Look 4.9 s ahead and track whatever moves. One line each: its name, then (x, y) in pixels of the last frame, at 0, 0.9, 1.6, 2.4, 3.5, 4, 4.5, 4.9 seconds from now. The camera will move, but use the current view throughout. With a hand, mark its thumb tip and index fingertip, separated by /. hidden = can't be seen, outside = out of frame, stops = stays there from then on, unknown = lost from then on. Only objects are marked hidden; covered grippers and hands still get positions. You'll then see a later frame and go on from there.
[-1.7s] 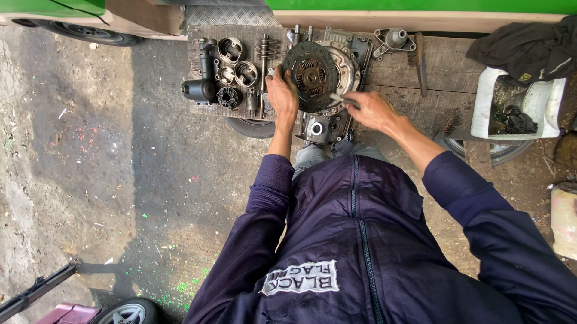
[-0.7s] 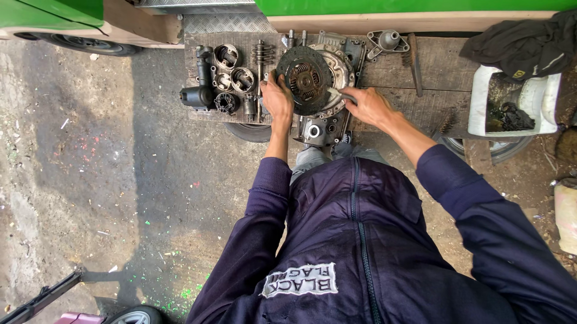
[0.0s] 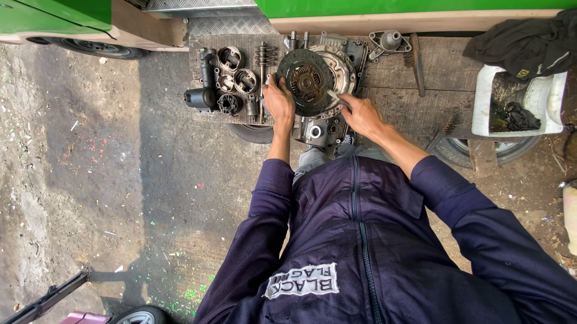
left hand: (281, 81)/(274, 77) (282, 83)/(274, 80) (282, 84)/(275, 81) (282, 83)/(274, 80) (288, 75)/(281, 71) stops
right hand: (345, 107)/(342, 97) (346, 114)/(341, 104) (340, 109)/(338, 101) (343, 99)/(340, 96) (344, 93)/(341, 90) (348, 92)/(345, 89) stops

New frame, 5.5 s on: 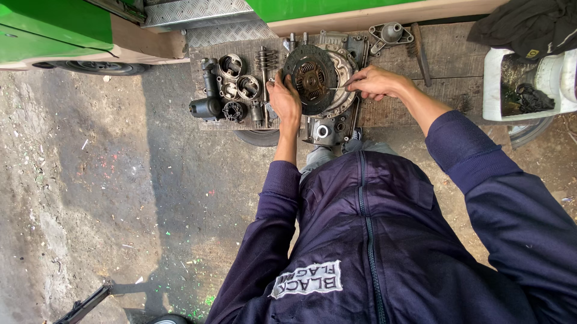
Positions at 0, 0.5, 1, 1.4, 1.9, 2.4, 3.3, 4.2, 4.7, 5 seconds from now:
small wire brush with pale head: (343, 88) (331, 83) (340, 82) (338, 77) (329, 87) (330, 80) (351, 97) (343, 104) (347, 93) (348, 92)
left hand: (287, 77)/(280, 72) (287, 76)/(279, 72) (285, 80)/(277, 78) (285, 84)/(276, 82) (285, 84)/(276, 82) (284, 80)/(274, 79) (283, 85)/(272, 85) stops
right hand: (348, 89)/(347, 84) (339, 83)/(336, 79) (347, 82)/(346, 77) (336, 83)/(333, 77) (337, 93)/(331, 81) (339, 86)/(335, 77) (350, 101)/(345, 90) (346, 114)/(342, 107) (353, 105)/(347, 96) (353, 103)/(346, 92)

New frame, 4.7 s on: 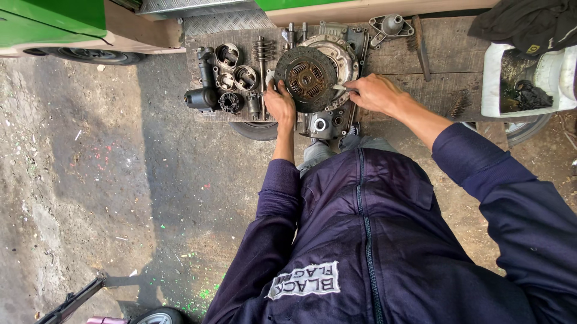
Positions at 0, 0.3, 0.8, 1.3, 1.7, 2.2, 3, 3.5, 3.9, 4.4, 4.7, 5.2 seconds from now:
small wire brush with pale head: (346, 88) (348, 87) (347, 91) (344, 81) (343, 86) (341, 86) (332, 79) (337, 82) (346, 102) (348, 98) (352, 79) (332, 61)
right hand: (353, 100)/(346, 91) (353, 98)/(345, 87) (354, 104)/(342, 91) (353, 95)/(346, 83) (352, 95)/(343, 83) (346, 97)/(343, 87) (339, 83)/(337, 79) (344, 81)/(340, 79) (351, 107)/(345, 93) (360, 102)/(351, 89) (359, 88)/(354, 75) (340, 71)/(334, 59)

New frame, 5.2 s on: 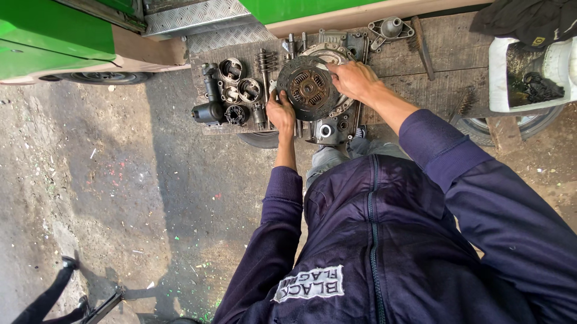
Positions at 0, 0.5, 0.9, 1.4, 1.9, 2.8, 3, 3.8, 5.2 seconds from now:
dark round clutch disc: (308, 88) (308, 89) (309, 89) (310, 87) (308, 86) (310, 85) (311, 84) (328, 67) (309, 101)
small wire brush with pale head: (328, 69) (353, 108) (328, 81) (308, 80) (313, 76) (344, 94) (340, 107) (384, 78) (352, 98)
left hand: (282, 89)/(271, 90) (281, 92)/(272, 91) (285, 92)/(275, 92) (285, 89)/(276, 88) (284, 90)/(275, 89) (287, 81)/(278, 80) (288, 80)/(278, 79) (325, 71)/(329, 62) (292, 121)/(293, 123)
right hand: (336, 78)/(330, 67) (360, 111)/(355, 104) (332, 92)/(332, 79) (316, 89)/(315, 76) (322, 86)/(320, 73) (347, 98)/(345, 96) (350, 109)/(346, 103) (378, 88)/(376, 88) (358, 111)/(356, 96)

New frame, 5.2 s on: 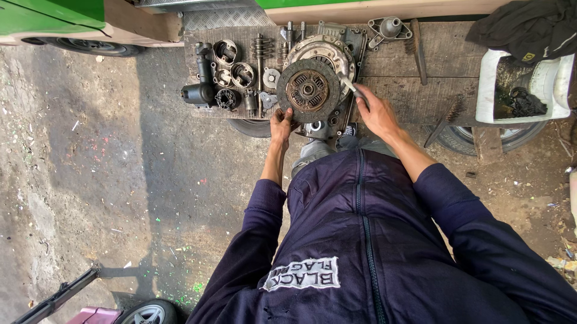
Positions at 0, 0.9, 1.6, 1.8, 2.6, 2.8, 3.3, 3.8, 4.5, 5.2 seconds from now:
small wire brush with pale head: (353, 89) (336, 104) (344, 114) (343, 109) (342, 107) (346, 106) (351, 102) (350, 106) (347, 114) (353, 105)
left hand: (290, 108)/(291, 111) (293, 106)/(293, 110) (296, 102)/(291, 104) (296, 101)/(288, 101) (297, 106)/(294, 110) (297, 105)/(293, 107) (298, 107)/(294, 109) (299, 107)/(292, 109) (295, 109)/(291, 111) (295, 97)/(286, 99)
right hand: (358, 103)/(358, 87) (341, 114)/(336, 98) (349, 120)/(346, 111) (347, 118)/(344, 111) (345, 116)/(343, 109) (352, 114)/(349, 105) (356, 117)/(351, 105) (354, 119)/(349, 107) (357, 119)/(348, 104) (361, 116)/(353, 99)

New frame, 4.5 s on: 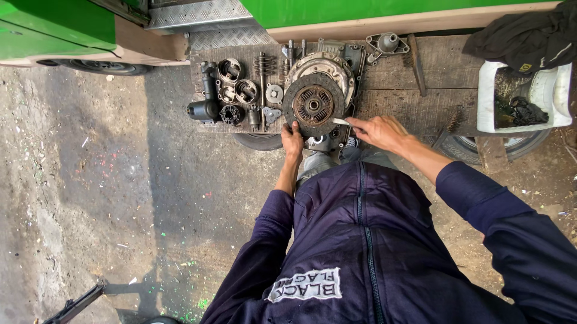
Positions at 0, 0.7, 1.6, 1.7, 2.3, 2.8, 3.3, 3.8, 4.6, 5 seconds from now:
dark round clutch disc: (314, 104) (317, 98) (316, 90) (319, 88) (319, 94) (313, 94) (316, 99) (321, 100) (309, 90) (309, 96)
small wire brush with pale head: (347, 123) (353, 115) (348, 117) (349, 119) (338, 127) (349, 116) (357, 117) (359, 115) (343, 116) (344, 117)
left hand: (296, 118)/(292, 120) (296, 107)/(287, 109) (303, 109)/(301, 109) (308, 108)/(304, 108) (309, 116)/(306, 115) (303, 117)/(297, 113) (291, 115)/(290, 117) (290, 110)/(298, 120) (299, 108)/(304, 108) (299, 121)/(295, 121)
right hand: (357, 128)/(348, 113) (361, 125)/(353, 109) (355, 126)/(353, 114) (353, 126)/(351, 114) (349, 135)/(347, 125) (354, 124)/(352, 112) (359, 125)/(357, 113) (363, 125)/(361, 115) (348, 126)/(345, 115) (352, 123)/(349, 112)

